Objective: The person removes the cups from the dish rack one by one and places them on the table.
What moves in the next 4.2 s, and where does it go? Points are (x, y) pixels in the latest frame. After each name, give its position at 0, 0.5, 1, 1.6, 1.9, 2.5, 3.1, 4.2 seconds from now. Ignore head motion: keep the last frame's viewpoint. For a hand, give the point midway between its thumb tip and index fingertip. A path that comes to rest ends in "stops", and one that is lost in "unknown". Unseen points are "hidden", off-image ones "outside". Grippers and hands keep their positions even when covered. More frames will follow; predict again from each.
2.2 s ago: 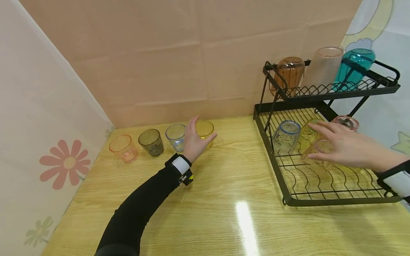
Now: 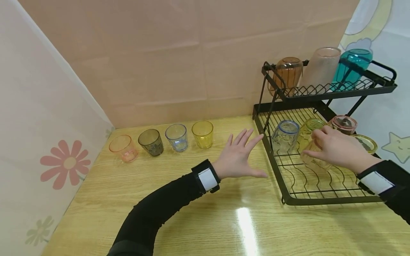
clear pink cup: (315, 154) (307, 146) (277, 140) (250, 127) (240, 124) (230, 131) (208, 151) (140, 174)
left hand: (270, 156) (272, 156) (260, 143) (229, 123) (218, 119) (221, 118) (199, 138) (138, 163)
right hand: (316, 150) (307, 142) (282, 130) (258, 115) (249, 115) (235, 124) (233, 160) (288, 162)

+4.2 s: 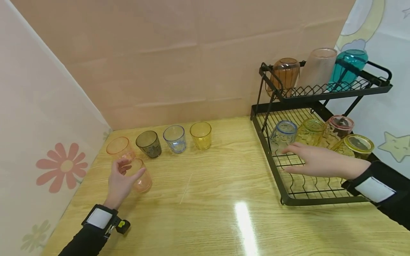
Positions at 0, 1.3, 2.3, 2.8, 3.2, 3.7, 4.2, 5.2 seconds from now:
clear pink cup: (138, 176) (116, 174) stops
wide amber-yellow cup: (352, 150) (352, 150) (352, 150) (347, 153) (347, 152) (345, 151) (341, 141) (283, 140)
left hand: (136, 165) (113, 158) (172, 136) (212, 141) (232, 151) unknown
right hand: (286, 162) (330, 139) (353, 129) (348, 140) (345, 143) (348, 142) (348, 132) (288, 126)

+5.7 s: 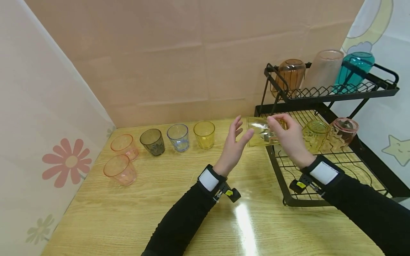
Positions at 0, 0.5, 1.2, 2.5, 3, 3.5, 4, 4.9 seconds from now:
wide amber-yellow cup: (265, 131) (256, 132) (247, 140) (178, 166) (159, 163) (152, 160) stops
left hand: (251, 121) (240, 120) (234, 128) (177, 153) (160, 152) (155, 152) (153, 147) (199, 130)
right hand: (273, 119) (267, 123) (253, 134) (281, 166) (297, 156) (303, 152) (307, 139) (283, 126)

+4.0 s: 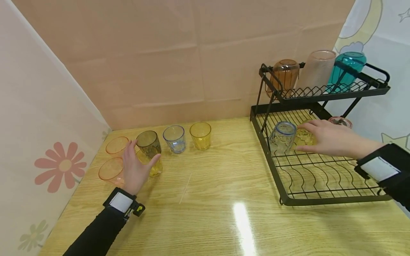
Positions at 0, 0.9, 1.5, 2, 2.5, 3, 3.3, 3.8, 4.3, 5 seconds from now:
clear blue cup: (282, 138) (282, 138) (280, 138) (280, 138) (282, 137) (292, 134) (293, 134) (287, 136) (265, 129) (245, 131)
left hand: (149, 149) (194, 131) (224, 133) (241, 138) unknown
right hand: (302, 138) (279, 125) (275, 128) (275, 131) (283, 123) (296, 116) (300, 117) (300, 117) (282, 115) (261, 120)

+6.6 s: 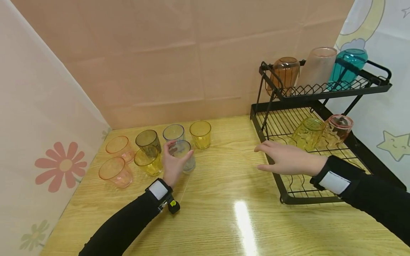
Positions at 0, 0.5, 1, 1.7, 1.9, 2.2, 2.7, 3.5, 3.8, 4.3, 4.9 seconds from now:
small yellow cup: (308, 134) (308, 134) (308, 134) (308, 134) (308, 134) (308, 134) (308, 134) (305, 132) (306, 132) (308, 132) (295, 145)
left hand: (186, 146) (183, 148) (183, 147) (205, 136) (215, 140) unknown
right hand: (260, 161) (278, 155) (298, 156) (320, 142) (320, 135) (313, 124) (302, 115) (304, 126) (307, 122) (305, 123) (287, 135)

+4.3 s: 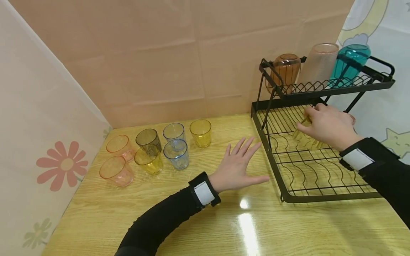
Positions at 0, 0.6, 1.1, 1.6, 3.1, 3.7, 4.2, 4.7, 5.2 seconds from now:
small yellow cup: (307, 132) (291, 143) (267, 144) (240, 137) (221, 136) (214, 154) (208, 154) stops
left hand: (270, 161) (253, 156) (232, 149) (218, 129) (210, 124) (219, 143) (218, 146) stops
right hand: (306, 121) (288, 134) (265, 135) (242, 125) (226, 132) (253, 164) (282, 159) (297, 152) (303, 147)

